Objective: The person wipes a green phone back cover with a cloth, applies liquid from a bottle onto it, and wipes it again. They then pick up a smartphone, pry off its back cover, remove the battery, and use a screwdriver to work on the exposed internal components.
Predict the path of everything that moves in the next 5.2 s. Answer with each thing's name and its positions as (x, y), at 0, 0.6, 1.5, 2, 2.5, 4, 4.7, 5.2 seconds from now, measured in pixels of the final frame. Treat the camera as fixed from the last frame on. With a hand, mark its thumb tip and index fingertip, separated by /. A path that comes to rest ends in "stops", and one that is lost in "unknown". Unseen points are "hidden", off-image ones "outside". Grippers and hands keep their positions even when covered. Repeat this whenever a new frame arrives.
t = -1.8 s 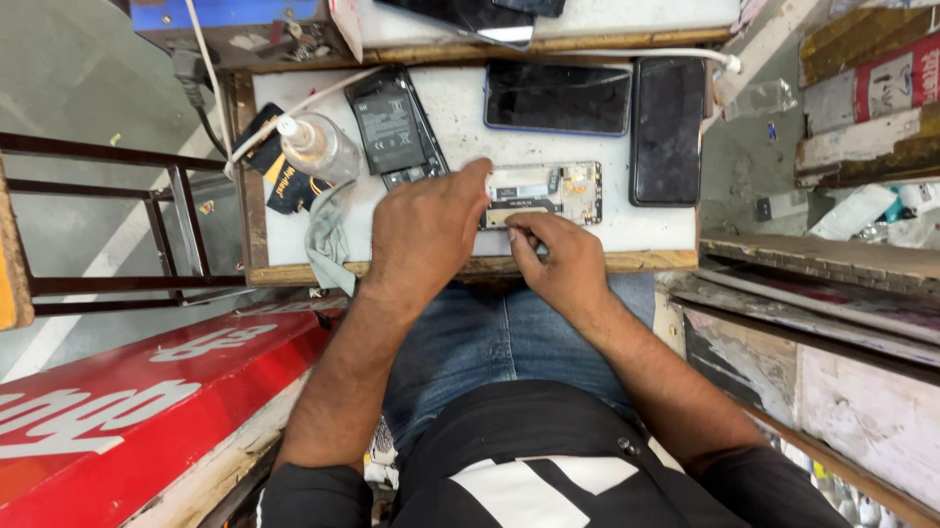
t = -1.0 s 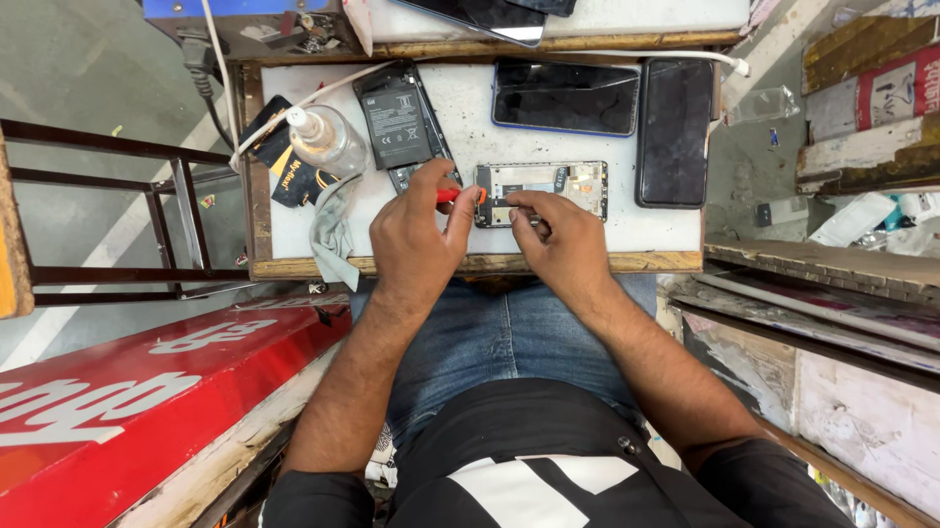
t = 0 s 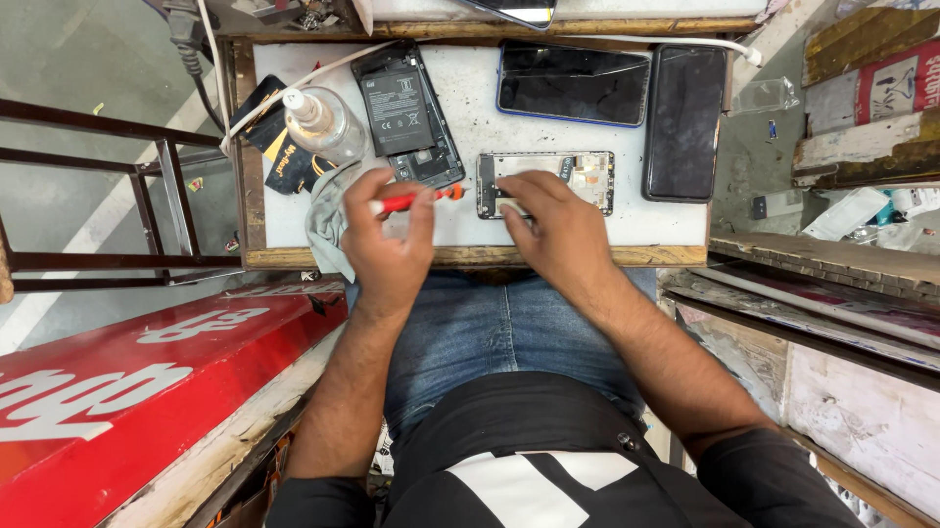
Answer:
red and orange screwdriver: (416, 198) (396, 217) (360, 215) (395, 208) (406, 217) (379, 215) stops
opened phone chassis with exposed internals: (545, 182) (545, 178) (552, 179) (552, 179) (552, 179) (532, 179) (522, 166) (520, 166)
blue-edged smartphone: (573, 84) (573, 84) (573, 84) (573, 84) (573, 84) (564, 78) (622, 149) (525, 133)
small phone speaker module: (486, 185) (488, 187) (438, 144) stops
left hand: (430, 193)/(391, 172) (420, 210)/(383, 190) (386, 207)/(340, 189) (408, 210)/(377, 191) (405, 215)/(386, 195) (482, 193)/(476, 182) (490, 190)/(478, 167) (517, 162)/(525, 149)
right hand: (500, 209)/(496, 176) (491, 225)/(470, 148) (447, 183)/(416, 108) (611, 224)/(601, 216) (619, 225)/(599, 219) (592, 133)/(602, 51) (613, 209)/(670, 163) (526, 233)/(574, 159)

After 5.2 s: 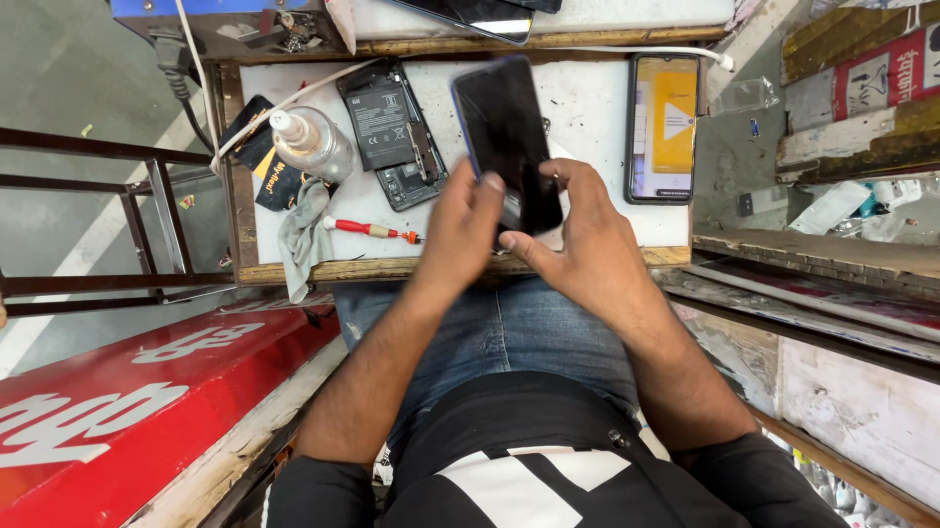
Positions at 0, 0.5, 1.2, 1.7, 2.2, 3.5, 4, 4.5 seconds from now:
blue-edged smartphone: (507, 144) hidden hidden hidden hidden outside stops
left hand: (501, 171)/(509, 158) outside (498, 230)/(469, 179) (475, 217)/(479, 162) (483, 235)/(484, 206) (310, 179)/(254, 156) (291, 171)/(260, 148) (289, 169)/(281, 156)
right hand: (512, 240)/(555, 166) (530, 262)/(563, 196) (584, 232)/(620, 177) (532, 196)/(547, 129) (534, 245)/(532, 209) (693, 67)/(692, 27) unknown

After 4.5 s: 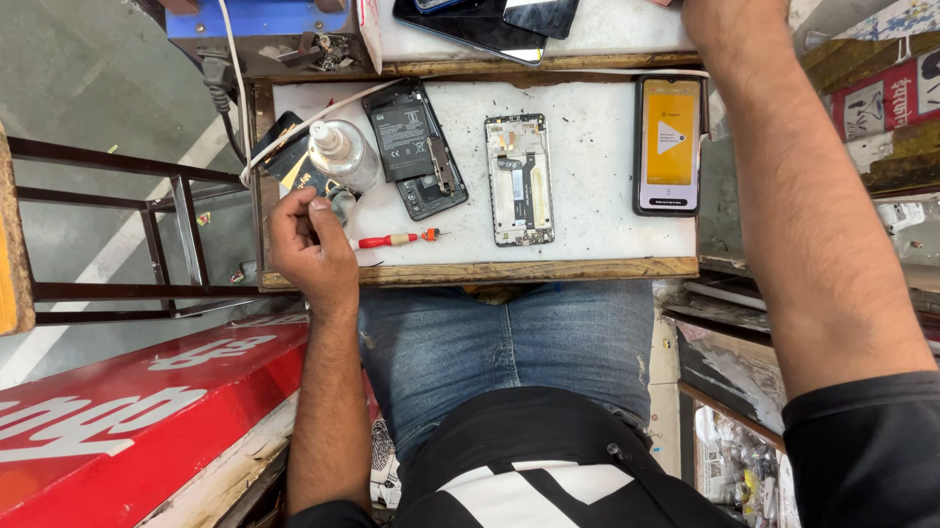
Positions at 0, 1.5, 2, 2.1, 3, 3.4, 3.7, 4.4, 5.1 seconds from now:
white cleaning brush: hidden (278, 190) (289, 194) (289, 183) hidden hidden hidden (226, 251) (206, 253)
left hand: (314, 183)/(308, 171) (287, 215)/(260, 184) (300, 206)/(295, 223) (295, 194)/(296, 210) (308, 105)/(310, 109) (300, 111)/(293, 111) (300, 108)/(298, 105) (310, 108)/(298, 110) (301, 106)/(292, 118)

